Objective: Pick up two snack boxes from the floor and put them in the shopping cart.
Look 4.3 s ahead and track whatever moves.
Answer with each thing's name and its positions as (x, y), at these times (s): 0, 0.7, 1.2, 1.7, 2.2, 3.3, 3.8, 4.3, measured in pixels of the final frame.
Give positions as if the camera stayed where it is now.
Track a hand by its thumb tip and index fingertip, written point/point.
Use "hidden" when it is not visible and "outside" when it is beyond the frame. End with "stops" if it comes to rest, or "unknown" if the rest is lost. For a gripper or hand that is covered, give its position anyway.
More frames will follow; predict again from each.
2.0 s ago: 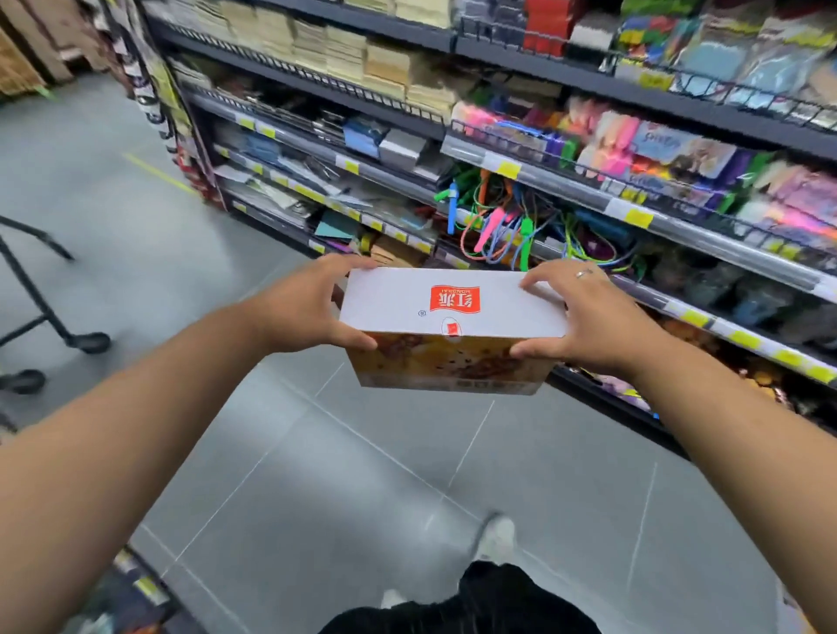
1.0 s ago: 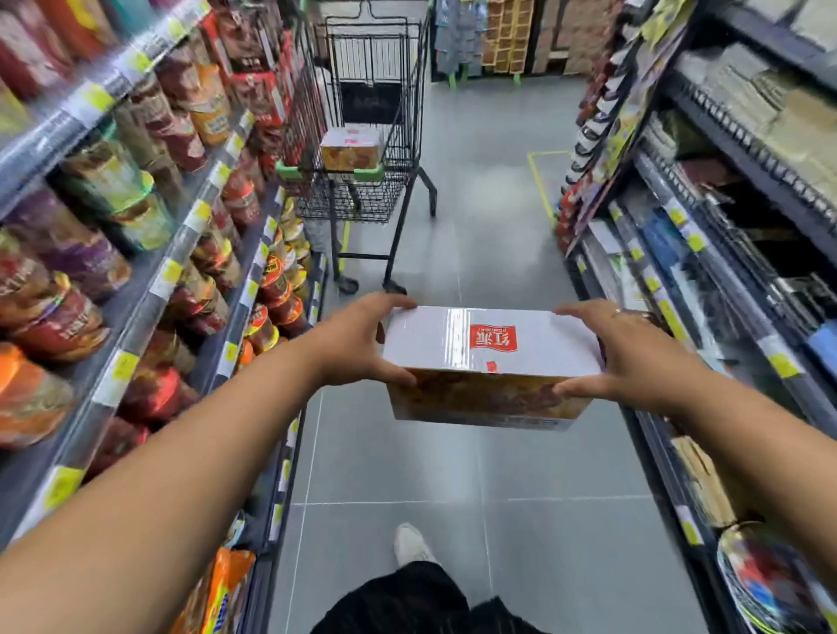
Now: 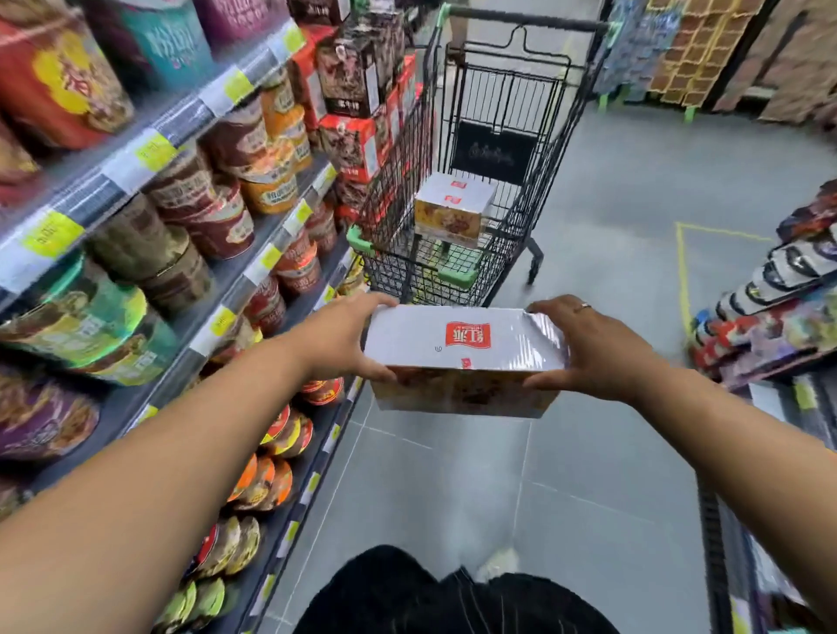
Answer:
yellow and white snack box: (464, 357) (434, 164) (447, 154) (449, 183) (444, 205) (450, 195) (450, 195) hidden
left hand: (394, 377)/(396, 298) (387, 188)/(395, 145) (408, 170)/(412, 141) (422, 192)/(425, 172) (415, 207)/(421, 194) (466, 182)/(473, 148) (572, 214)/(596, 162) (818, 484)/outside
right hand: (520, 386)/(523, 308) (471, 199)/(484, 163) (475, 180)/(484, 151) (470, 204)/(480, 184) (463, 226)/(471, 212) (490, 184)/(513, 158) (582, 232)/(642, 203) (804, 547)/outside

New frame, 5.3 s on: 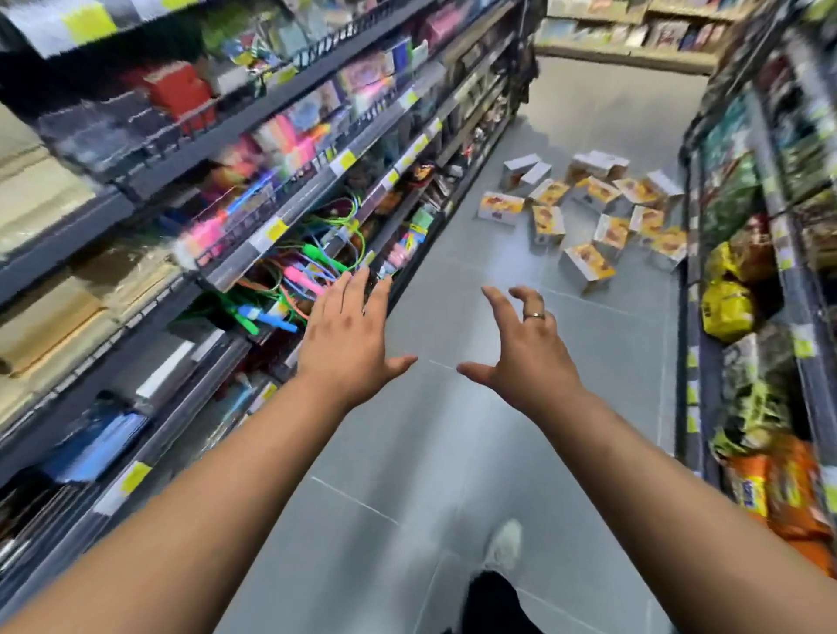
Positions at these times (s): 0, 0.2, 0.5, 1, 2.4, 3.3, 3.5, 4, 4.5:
yellow and white snack box: (588, 267) (588, 267) (588, 267) (588, 267) (588, 267) (588, 267) (590, 267) (590, 278) (635, 219)
left hand: (418, 352)/(380, 269) (474, 289)/(443, 217) (521, 215)/(491, 165) (518, 121)/(504, 92) (623, 106)/(635, 96) (604, 219)/(609, 213) (596, 238)/(601, 233) (601, 245)/(601, 244) (643, 181)/(650, 179)
right hand: (460, 362)/(488, 284) (512, 299)/(538, 230) (550, 234)/(572, 176) (540, 147)/(565, 111) (627, 129)/(657, 126) (612, 235)/(637, 245) (600, 252)/(625, 260) (598, 260)/(621, 269) (649, 198)/(677, 203)

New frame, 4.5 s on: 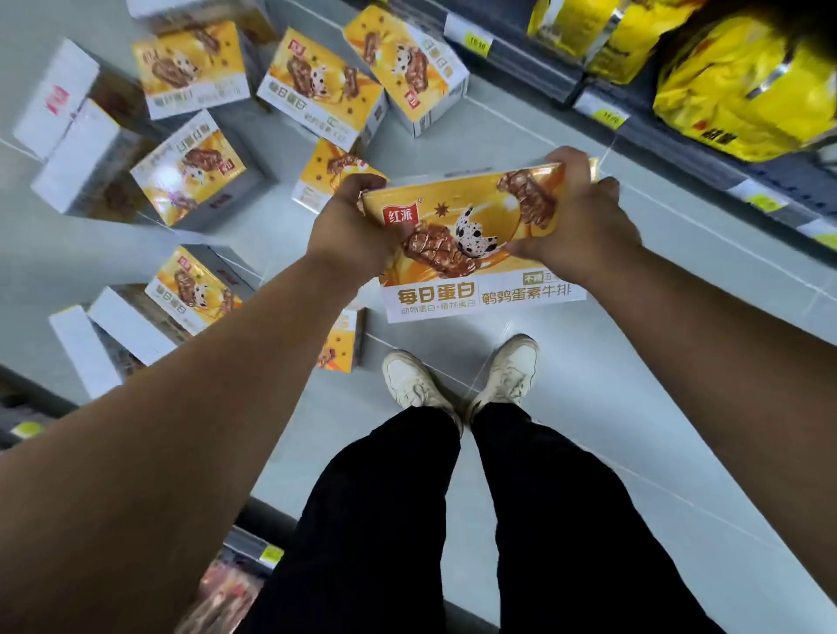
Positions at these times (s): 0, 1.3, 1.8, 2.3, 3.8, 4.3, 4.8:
yellow and white snack box: (479, 243) hidden hidden hidden hidden outside outside

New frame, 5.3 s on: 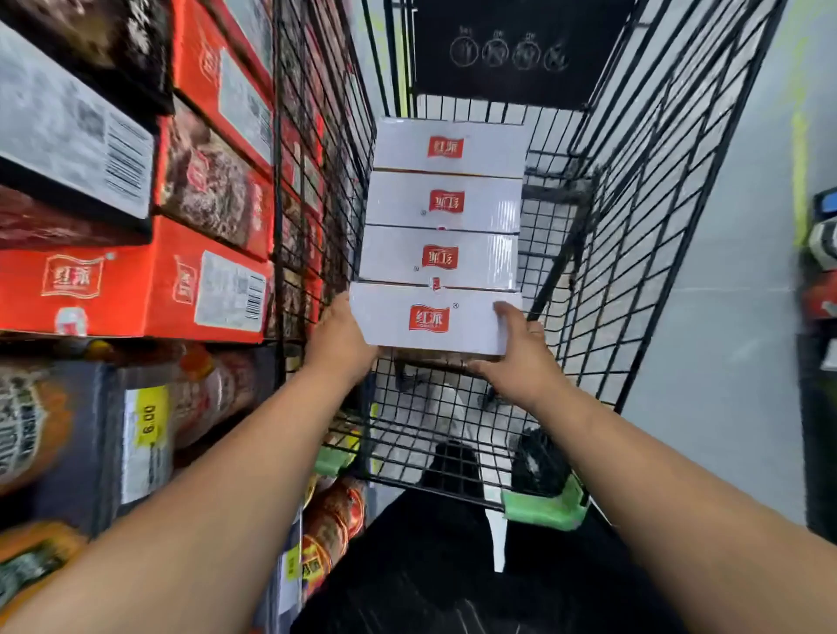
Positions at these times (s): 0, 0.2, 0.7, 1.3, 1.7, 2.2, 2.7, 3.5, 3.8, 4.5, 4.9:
yellow and white snack box: (433, 322) (429, 321) (430, 319) (419, 307) (419, 307) (419, 307) hidden hidden hidden hidden hidden
left hand: (386, 331)/(364, 305) (384, 337)/(359, 301) (389, 346)/(357, 288) (415, 438)/(311, 389) outside outside unknown
right hand: (472, 362)/(498, 302) (462, 358)/(491, 304) (464, 362)/(493, 295) (470, 430)/(432, 311) outside outside outside unknown

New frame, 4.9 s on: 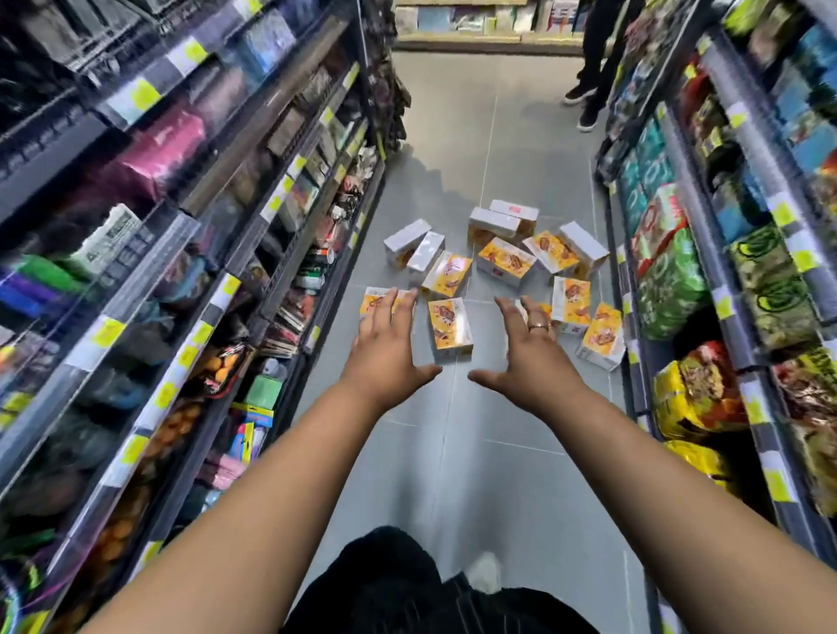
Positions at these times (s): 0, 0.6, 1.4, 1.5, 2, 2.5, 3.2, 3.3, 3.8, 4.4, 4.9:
yellow and white snack box: (425, 255) (425, 255) (425, 255) (425, 255) (425, 255) (425, 255) (414, 232) (408, 223) (380, 172) (373, 153) (300, 181)
left hand: (441, 354)/(407, 280) (430, 191)/(407, 147) (423, 163)/(401, 144) (419, 170)/(398, 153) (414, 223)/(394, 214) (426, 262)/(402, 254) (410, 244)/(393, 233) (402, 236)/(384, 223) (370, 189)/(352, 170) (365, 174)/(333, 150) (295, 203)/(244, 195)
right hand: (470, 364)/(501, 285) (451, 193)/(467, 141) (445, 162)/(440, 133) (443, 170)/(436, 143) (443, 220)/(429, 204) (440, 245)/(421, 237) (431, 224)/(415, 215) (427, 215)/(411, 203) (409, 168)/(396, 147) (405, 142)/(371, 119) (313, 155)/(273, 127)

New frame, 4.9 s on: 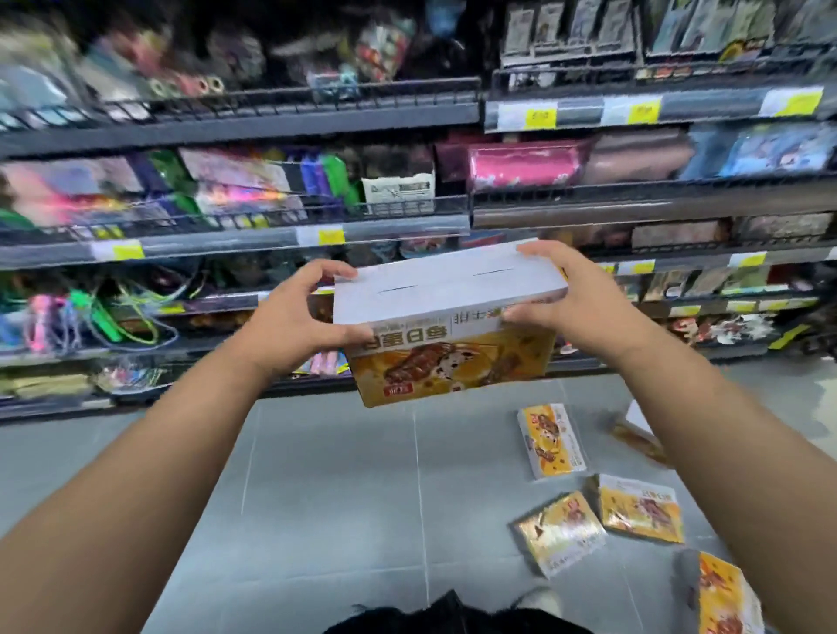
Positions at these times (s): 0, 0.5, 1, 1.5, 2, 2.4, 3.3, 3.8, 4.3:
yellow and white snack box: (451, 320) (54, 341) outside outside outside outside hidden hidden outside
left hand: (374, 342)/(362, 284) outside outside outside unknown
right hand: (503, 314)/(516, 249) (111, 295)/(137, 245) outside outside outside outside unknown

